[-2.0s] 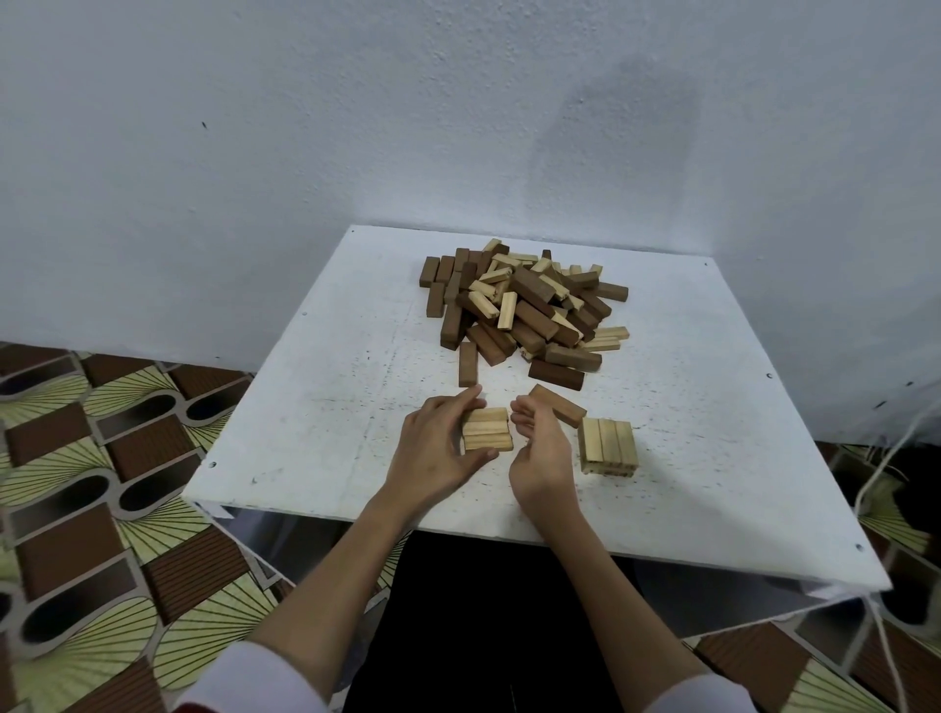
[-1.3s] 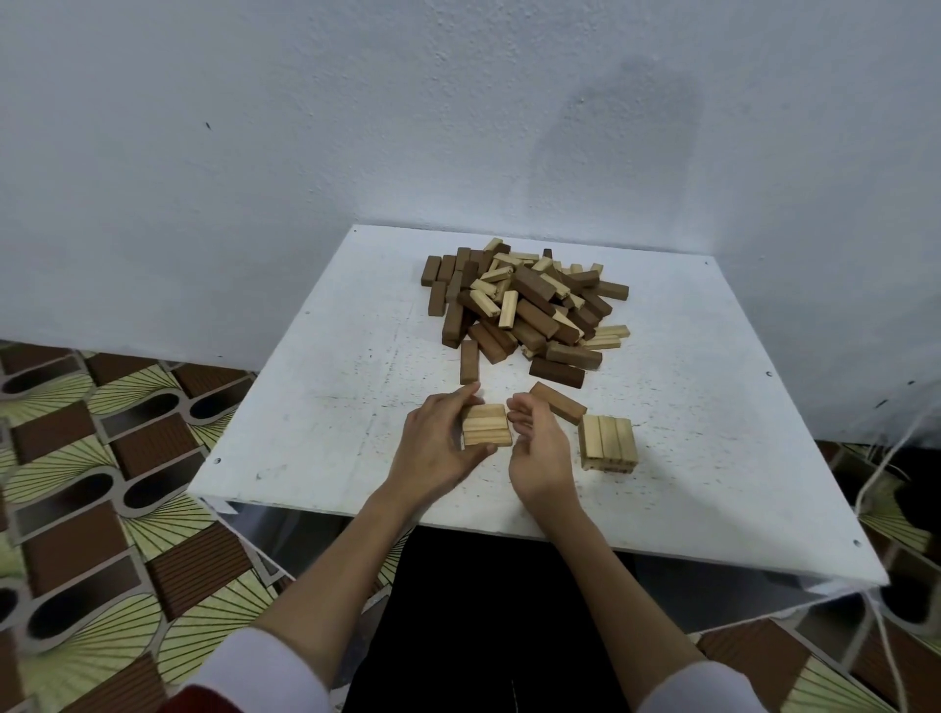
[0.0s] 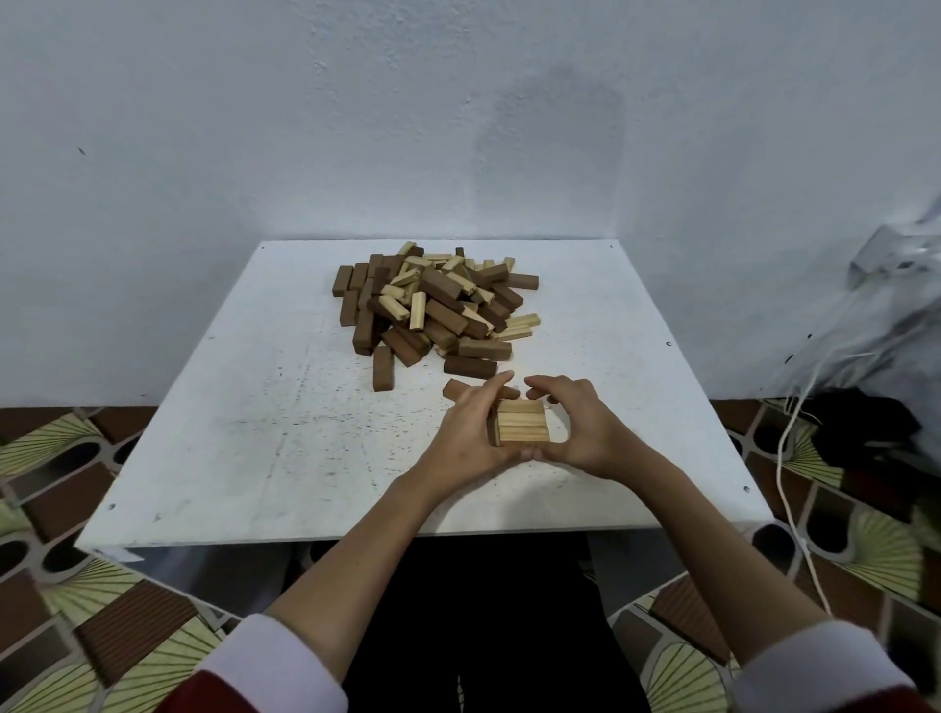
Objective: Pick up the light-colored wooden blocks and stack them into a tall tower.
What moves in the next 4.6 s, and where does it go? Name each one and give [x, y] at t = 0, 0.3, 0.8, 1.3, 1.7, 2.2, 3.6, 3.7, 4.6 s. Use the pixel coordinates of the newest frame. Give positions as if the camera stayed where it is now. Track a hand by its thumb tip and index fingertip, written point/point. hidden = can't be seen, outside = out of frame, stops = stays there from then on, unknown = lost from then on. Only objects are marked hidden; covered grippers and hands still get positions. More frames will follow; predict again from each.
left hand: [540, 453]/[514, 370] [536, 452]/[511, 370] [535, 452]/[502, 371] [504, 455]/[472, 371] [511, 451]/[481, 383] [512, 447]/[480, 383] [508, 438]/[481, 383] [507, 452]/[483, 384] [394, 325]/[384, 286]
right hand: [518, 445]/[525, 373] [519, 444]/[521, 372] [516, 451]/[526, 370] [519, 456]/[554, 380] [520, 447]/[544, 386] [522, 441]/[538, 386] [535, 442]/[541, 387] [532, 440]/[541, 387] [405, 328]/[401, 300]

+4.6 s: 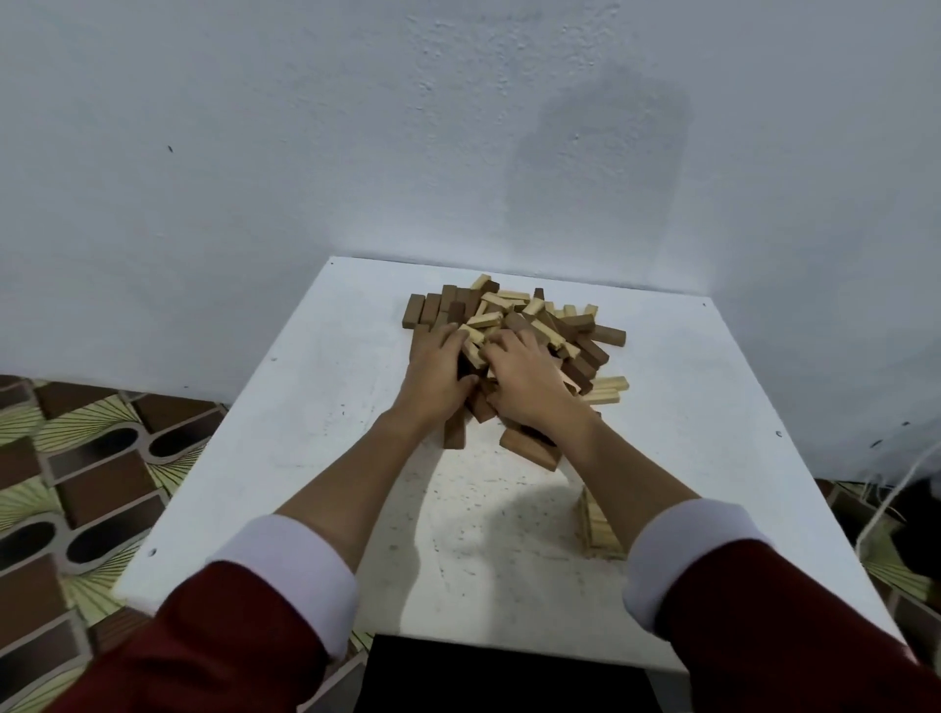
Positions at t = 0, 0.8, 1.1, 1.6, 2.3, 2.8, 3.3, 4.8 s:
bunch of three light wooden blocks: hidden hidden hidden [443, 488] [479, 496] [476, 498] [471, 506] [472, 512]
left hand: [472, 374]/[465, 329] [447, 373]/[434, 328] [447, 387]/[425, 336] [440, 513]/[450, 471] [463, 526]/[487, 487] [457, 536]/[469, 447] [438, 537]/[464, 449] [465, 542]/[470, 449]
right hand: [485, 380]/[483, 347] [476, 337]/[486, 318] [471, 331]/[483, 326] [462, 481]/[471, 456] [508, 478]/[505, 482] [489, 509]/[499, 453] [467, 530]/[489, 453] [471, 538]/[487, 453]

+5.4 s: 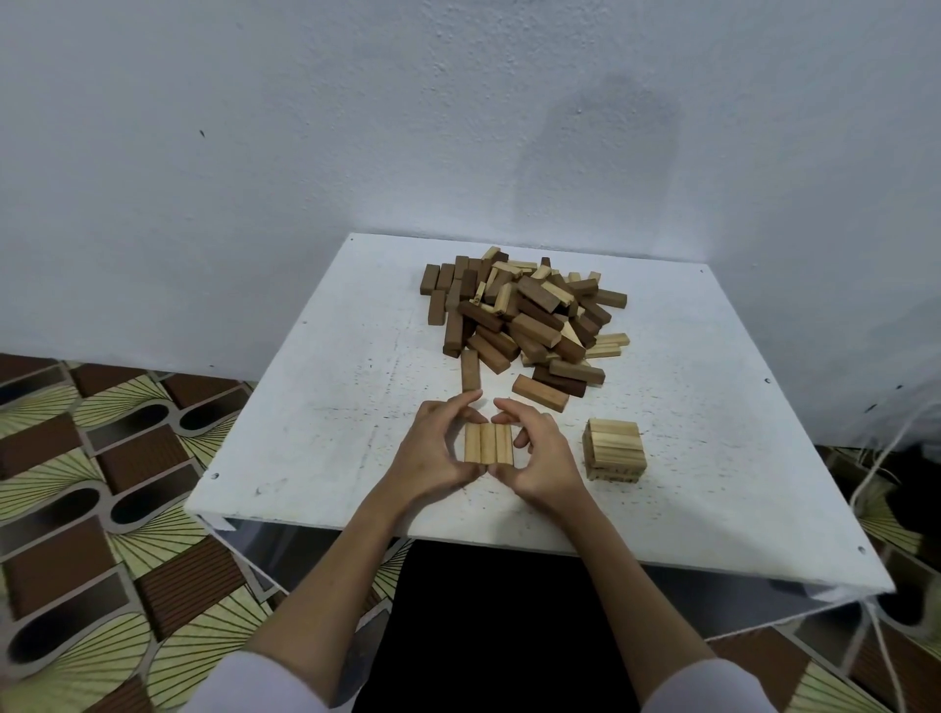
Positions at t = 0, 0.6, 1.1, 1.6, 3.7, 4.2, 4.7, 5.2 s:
bunch of three light wooden blocks: [488, 444] [496, 423] [621, 431] [620, 441] stops
left hand: [485, 469]/[483, 393] [499, 449]/[480, 372] [628, 458]/[609, 373] [624, 469]/[607, 384] [590, 408]/[584, 402] [616, 482]/[589, 387] [619, 473]/[592, 381] [622, 476]/[594, 381]
right hand: [486, 463]/[495, 395] [497, 440]/[495, 368] [614, 453]/[626, 381] [612, 469]/[629, 388] [669, 411]/[633, 398] [625, 481]/[635, 393] [621, 468]/[630, 389] [618, 470]/[624, 389]

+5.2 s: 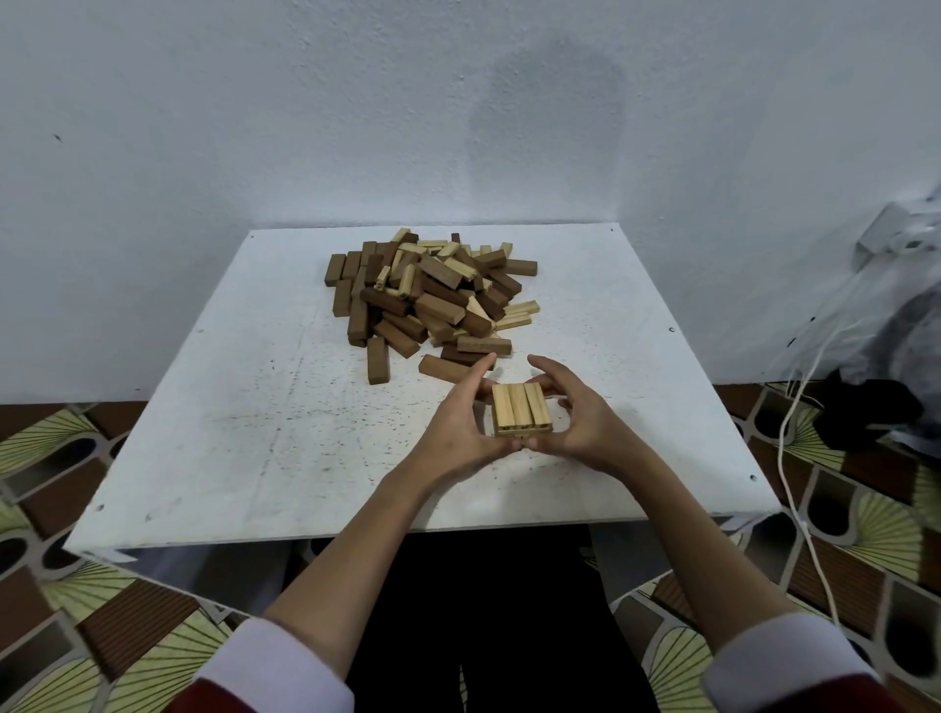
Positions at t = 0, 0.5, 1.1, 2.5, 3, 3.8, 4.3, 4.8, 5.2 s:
left hand: [526, 443]/[494, 353] [530, 441]/[497, 348] [529, 441]/[494, 349] [526, 436]/[489, 345] [536, 436]/[497, 343] [515, 448]/[472, 376] [516, 444]/[482, 382] stops
right hand: [519, 438]/[524, 357] [521, 438]/[524, 358] [516, 437]/[521, 356] [523, 435]/[530, 355] [523, 434]/[528, 356] [526, 452]/[546, 379] stops

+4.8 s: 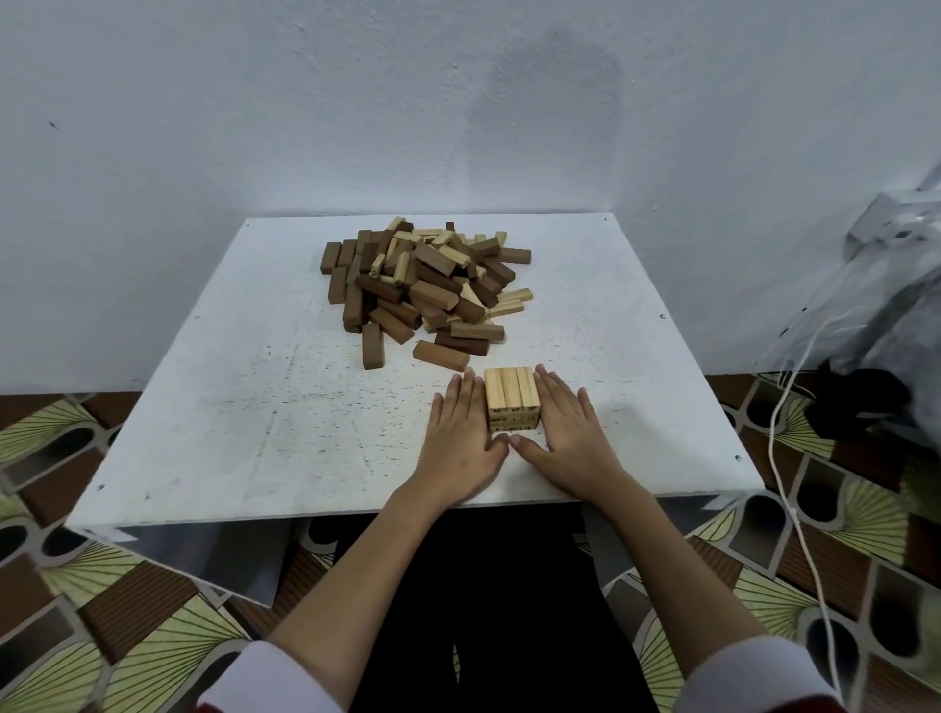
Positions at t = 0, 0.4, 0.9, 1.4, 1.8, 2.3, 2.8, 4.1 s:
left hand: [508, 424]/[478, 365] [506, 424]/[478, 365] [427, 405]/[437, 378] [379, 320]/[403, 307] [423, 319]/[430, 291] [434, 311]/[432, 296] [446, 323]/[442, 307] [365, 398]/[367, 380]
right hand: [512, 433]/[531, 365] [514, 433]/[531, 365] [555, 420]/[549, 356] [449, 301]/[439, 296] [462, 291]/[448, 293] [473, 294]/[473, 292] [521, 295]/[510, 288] [381, 404]/[396, 385]

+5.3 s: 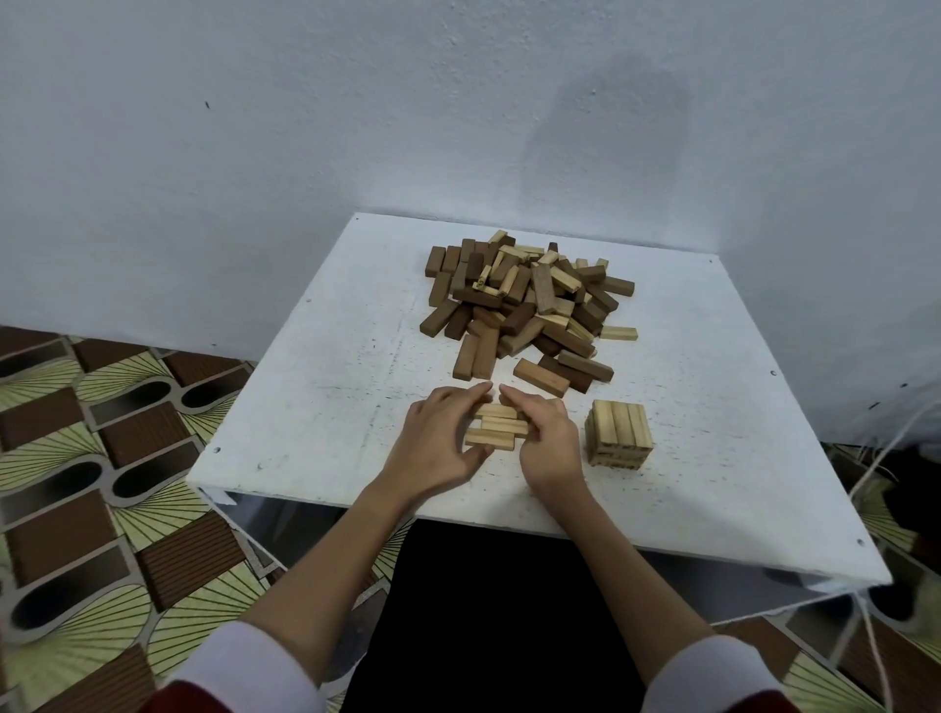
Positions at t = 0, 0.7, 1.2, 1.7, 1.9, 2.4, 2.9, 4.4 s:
bunch of three light wooden blocks: [497, 426] [496, 427] [494, 427] [494, 427] [494, 427] [517, 387] [628, 412] [626, 419]
left hand: [492, 444]/[489, 378] [497, 446]/[488, 375] [496, 446]/[488, 378] [496, 445]/[487, 376] [497, 446]/[488, 379] [520, 413]/[502, 334] [632, 438]/[621, 351] [635, 469]/[592, 385]
right hand: [540, 439]/[506, 385] [535, 431]/[511, 397] [531, 427]/[513, 398] [529, 425]/[516, 398] [530, 422]/[514, 397] [527, 409]/[536, 343] [636, 440]/[644, 368] [631, 451]/[648, 389]

